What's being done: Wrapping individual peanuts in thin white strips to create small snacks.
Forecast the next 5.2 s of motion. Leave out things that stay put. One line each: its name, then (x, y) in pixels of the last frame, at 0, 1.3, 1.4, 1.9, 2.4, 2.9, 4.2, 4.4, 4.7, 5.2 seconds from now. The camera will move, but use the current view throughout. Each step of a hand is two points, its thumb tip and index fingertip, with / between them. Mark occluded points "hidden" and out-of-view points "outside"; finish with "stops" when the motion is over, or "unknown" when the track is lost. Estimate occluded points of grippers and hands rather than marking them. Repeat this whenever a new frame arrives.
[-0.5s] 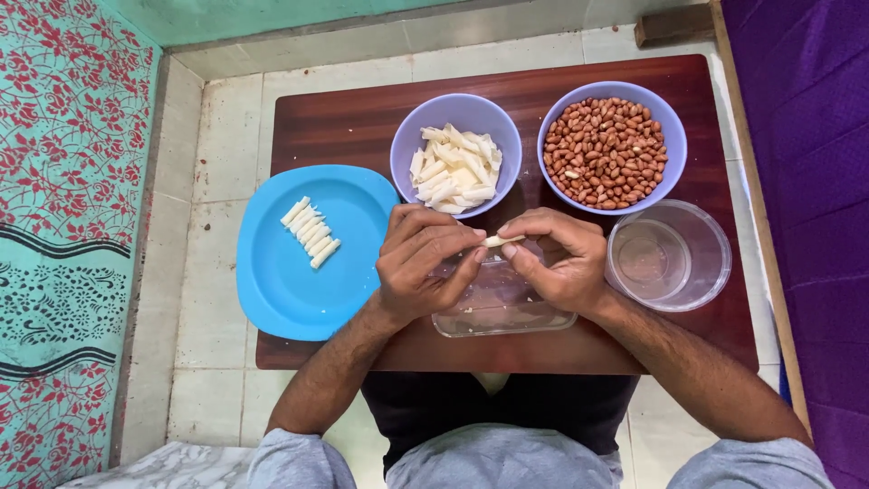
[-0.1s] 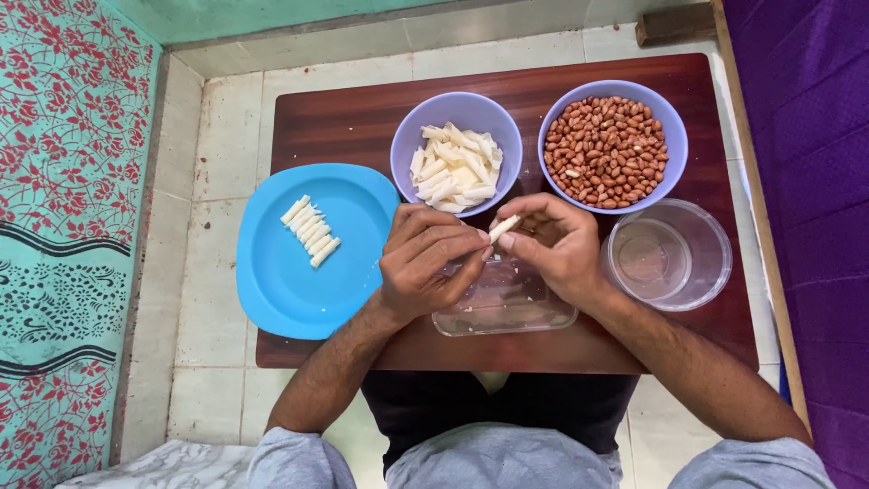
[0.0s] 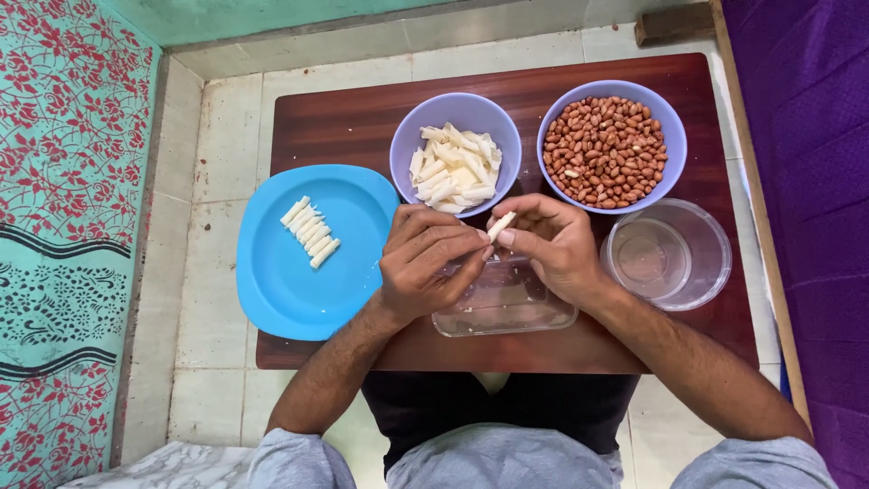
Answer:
small rolled white snack: (501, 225) (482, 245) (469, 260) (412, 329) (322, 309) (316, 282) (303, 271) (307, 286) stops
left hand: (485, 242)/(486, 243) (488, 249)/(487, 234) (481, 258)/(483, 248) (404, 331)/(405, 331) (313, 316)/(312, 314) (313, 293)/(311, 291) (300, 280)/(294, 284) (299, 271)/(286, 300) (348, 255)/(350, 259) (425, 178)/(433, 169)
right hand: (503, 236)/(500, 211) (490, 250)/(487, 229) (489, 255)/(490, 230) (427, 327)/(419, 321) (349, 299)/(336, 297) (335, 271)/(329, 271) (334, 268)/(327, 263) (347, 281)/(339, 278) (414, 246)/(404, 237) (486, 187)/(454, 174)

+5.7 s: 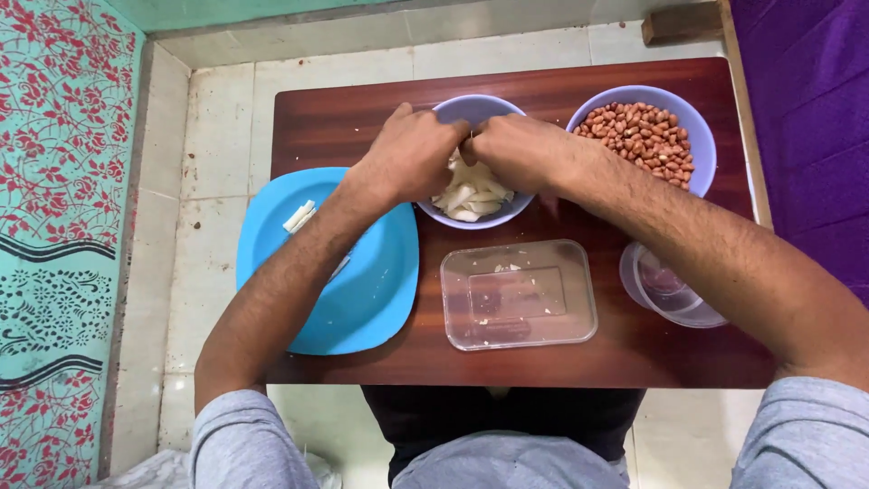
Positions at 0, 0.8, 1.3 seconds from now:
thin white strip: hidden (468, 144) (473, 123)
left hand: (446, 176)/(450, 148) (463, 155)/(468, 111) (459, 125)/(472, 99)
right hand: (500, 170)/(488, 172) (473, 161)/(459, 141) (484, 126)/(479, 108)

